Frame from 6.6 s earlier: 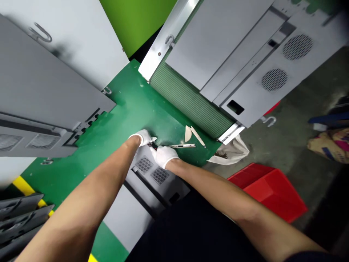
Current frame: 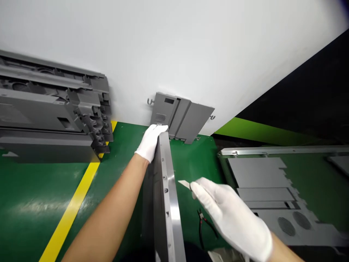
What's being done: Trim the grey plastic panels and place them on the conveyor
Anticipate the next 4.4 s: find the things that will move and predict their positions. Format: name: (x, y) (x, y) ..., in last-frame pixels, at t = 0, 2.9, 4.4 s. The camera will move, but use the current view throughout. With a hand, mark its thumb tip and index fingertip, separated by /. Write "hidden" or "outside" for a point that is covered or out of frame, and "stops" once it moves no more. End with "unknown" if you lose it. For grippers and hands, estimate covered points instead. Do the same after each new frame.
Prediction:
grey plastic panel with vents: (166, 200) (212, 247) outside
slim metal utility knife: (187, 185) outside outside
left hand: (168, 127)/(164, 130) (172, 174)/(168, 173) (183, 160)/(180, 159)
right hand: (195, 187)/(207, 208) outside outside

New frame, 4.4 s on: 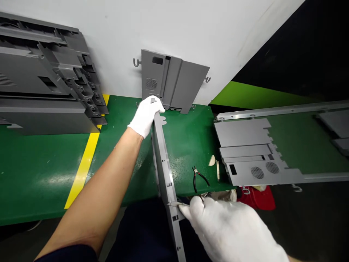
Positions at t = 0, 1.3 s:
grey plastic panel with vents: (166, 186) (163, 170)
slim metal utility knife: (177, 205) (157, 111)
left hand: (163, 110)/(160, 108) (156, 90)/(156, 106)
right hand: (187, 215)/(199, 223) (159, 107)/(173, 118)

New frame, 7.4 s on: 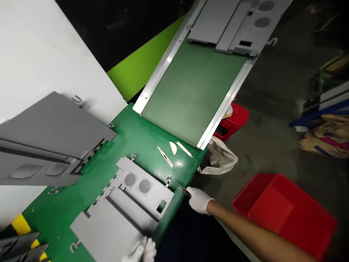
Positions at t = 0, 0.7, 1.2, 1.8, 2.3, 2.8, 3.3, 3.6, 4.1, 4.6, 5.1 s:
grey plastic panel with vents: (123, 215) (127, 208) (129, 205) (127, 204) (124, 203) (124, 203) (124, 203) (133, 202) (127, 205) stops
red and black cutting pliers: (185, 192) (177, 190) (176, 190) (175, 189) (175, 187) (179, 184) (182, 188) (160, 174) (140, 165) stops
grey plastic hook offcut: (169, 180) (169, 181) (170, 180) (169, 179) (170, 173) (170, 167) hidden hidden hidden hidden hidden
grey plastic hook offcut: (74, 247) (87, 234) (92, 228) (93, 225) (90, 227) (90, 227) hidden hidden hidden hidden hidden
left hand: (146, 224)/(145, 224) (150, 190)/(147, 198) (156, 172)/(155, 174) (165, 173)/(163, 174) unknown
right hand: (191, 198)/(187, 197) (183, 196)/(181, 194) (184, 196)/(182, 193) (183, 194)/(182, 193) (184, 192)/(183, 192) (185, 190)/(185, 189) (182, 191)/(185, 194) (158, 174)/(164, 179) (138, 164)/(146, 168) stops

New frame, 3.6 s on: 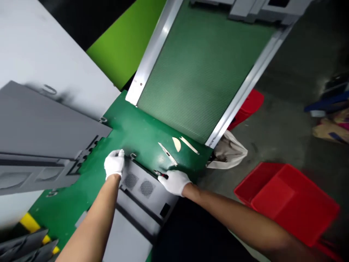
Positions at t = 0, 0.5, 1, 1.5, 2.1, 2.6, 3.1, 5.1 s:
grey plastic panel with vents: (134, 211) (128, 212) (127, 213) (126, 214) (125, 212) (126, 212) (126, 212) hidden
red and black cutting pliers: (162, 175) (140, 166) (140, 165) (138, 163) (138, 163) (137, 162) (142, 163) (186, 186)
left hand: (124, 150)/(124, 152) (123, 155)/(124, 156) (122, 155)/(124, 155) (123, 155)/(124, 155) (129, 152)/(129, 155) (140, 153)/(134, 159) unknown
right hand: (160, 176)/(167, 180) (137, 166)/(146, 168) (138, 166)/(147, 169) (136, 165)/(145, 168) (135, 165)/(144, 168) (135, 165)/(144, 168) (140, 163)/(148, 170) (185, 188)/(191, 190)

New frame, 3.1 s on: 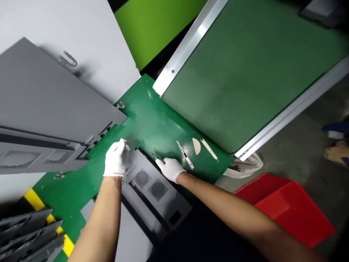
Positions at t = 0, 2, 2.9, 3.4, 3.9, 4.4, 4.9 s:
grey plastic panel with vents: (139, 211) hidden outside outside outside outside (152, 212)
red and black cutting pliers: (159, 159) (204, 193) (198, 187) (199, 187) (203, 181) (205, 191) (168, 163)
grey plastic hook offcut: hidden hidden hidden (197, 178) (199, 169) (202, 152) hidden
grey plastic hook offcut: hidden hidden (167, 155) (167, 155) (167, 155) (167, 155) (159, 153)
right hand: (158, 160)/(163, 168) (204, 195)/(207, 196) (199, 191)/(203, 191) (199, 192)/(203, 191) (203, 186)/(205, 188) (203, 191)/(205, 197) (165, 165)/(173, 169)

